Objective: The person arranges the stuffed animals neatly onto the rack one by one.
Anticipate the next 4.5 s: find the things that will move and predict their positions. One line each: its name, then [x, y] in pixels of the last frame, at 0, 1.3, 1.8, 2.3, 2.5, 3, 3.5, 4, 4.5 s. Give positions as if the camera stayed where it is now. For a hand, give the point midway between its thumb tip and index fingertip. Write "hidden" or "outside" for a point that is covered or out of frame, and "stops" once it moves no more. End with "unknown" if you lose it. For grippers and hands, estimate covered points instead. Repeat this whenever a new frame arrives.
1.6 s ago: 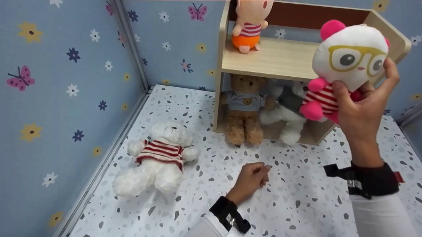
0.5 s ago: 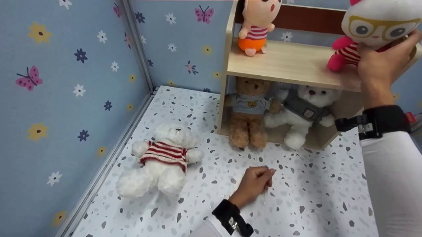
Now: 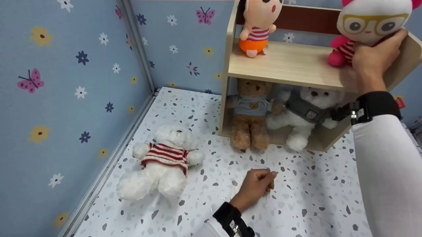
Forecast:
left hand: [270, 177] [270, 177] [270, 177] [269, 176] [270, 176] [269, 176] [262, 169] [241, 150] [184, 129]
right hand: [369, 30] [362, 47] [353, 65] [327, 111] [299, 140] [287, 159] [282, 161] [267, 160] [241, 156]

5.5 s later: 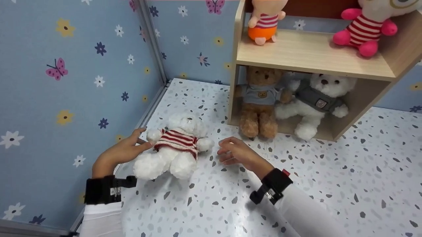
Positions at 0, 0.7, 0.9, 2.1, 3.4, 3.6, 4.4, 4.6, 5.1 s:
white teddy bear in red-striped sweater: [176, 145] [179, 146] [181, 146] [185, 147] [193, 153] [198, 153] [224, 147] [231, 145] [246, 138]
left hand: [145, 132] [156, 138] [160, 140] [165, 143] [173, 146] [178, 145] [201, 140] [207, 138] [222, 131]
right hand: [215, 141] [199, 139] [196, 143] [198, 146] [206, 148] [211, 148] [234, 143] [240, 142] [253, 137]

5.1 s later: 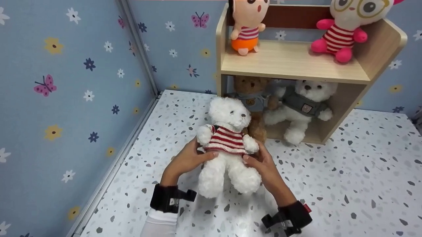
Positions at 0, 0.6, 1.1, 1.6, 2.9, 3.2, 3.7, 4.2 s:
white teddy bear in red-striped sweater: [227, 144] [241, 139] [243, 138] [245, 138] [257, 139] [260, 140] [265, 139] [276, 126]
left hand: [211, 140] [226, 137] [229, 136] [230, 136] [238, 138] [242, 138] [244, 139] [241, 136]
right hand: [241, 143] [257, 137] [260, 136] [260, 135] [261, 138] [264, 135] [268, 136] [280, 121]

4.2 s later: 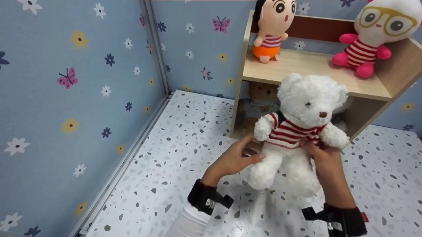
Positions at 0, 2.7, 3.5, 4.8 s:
white teddy bear in red-striped sweater: [295, 136] [330, 41] [322, 39] [322, 39]
left hand: [258, 143] [239, 160] stops
right hand: [299, 131] [342, 43] [328, 42] [344, 54]

